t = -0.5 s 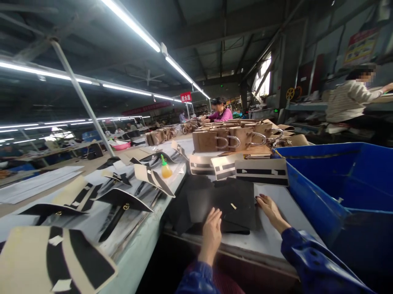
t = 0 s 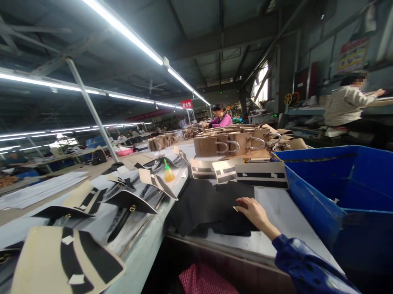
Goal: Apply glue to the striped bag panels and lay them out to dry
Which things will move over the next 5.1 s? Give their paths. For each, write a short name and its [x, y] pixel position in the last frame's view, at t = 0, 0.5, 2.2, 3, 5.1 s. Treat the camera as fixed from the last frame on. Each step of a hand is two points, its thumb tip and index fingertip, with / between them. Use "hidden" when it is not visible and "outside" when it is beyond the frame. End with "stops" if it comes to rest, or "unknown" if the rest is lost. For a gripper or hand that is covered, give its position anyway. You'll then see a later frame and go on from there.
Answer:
right hand: [239, 202]/[239, 202] [232, 211]/[233, 209] outside [230, 258]/[231, 259] unknown

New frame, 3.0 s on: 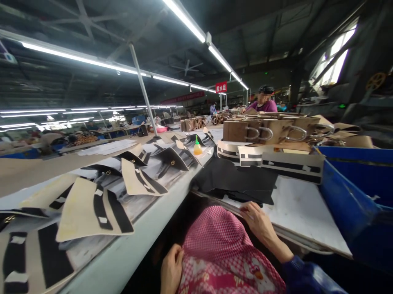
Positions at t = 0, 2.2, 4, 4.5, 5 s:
black lining sheet: [246, 181] hidden [258, 278] outside outside
cream bag panel with black stripes: hidden hidden [212, 263] [209, 236] [211, 249]

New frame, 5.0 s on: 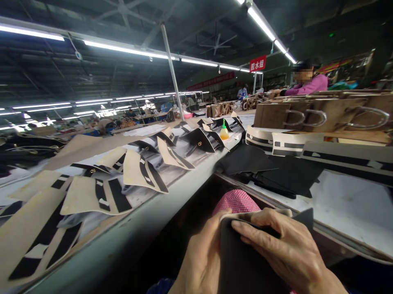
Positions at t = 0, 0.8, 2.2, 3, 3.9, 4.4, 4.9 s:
black lining sheet: [255, 261] [257, 261] [263, 266] [248, 255] [248, 254] [240, 247] [233, 238]
cream bag panel with black stripes: [236, 216] [236, 217] [245, 224] [240, 214] [239, 219] [232, 222] [228, 218]
left hand: [222, 236]/[221, 211] [221, 238]/[226, 212] [220, 235]/[232, 224] [220, 220]/[226, 220] [222, 227]/[230, 226] unknown
right hand: [252, 230]/[233, 222] [251, 229]/[234, 221] [253, 223]/[259, 231] [252, 214]/[253, 211] [258, 212]/[250, 210] [261, 209]/[257, 206] [249, 206]/[247, 211]

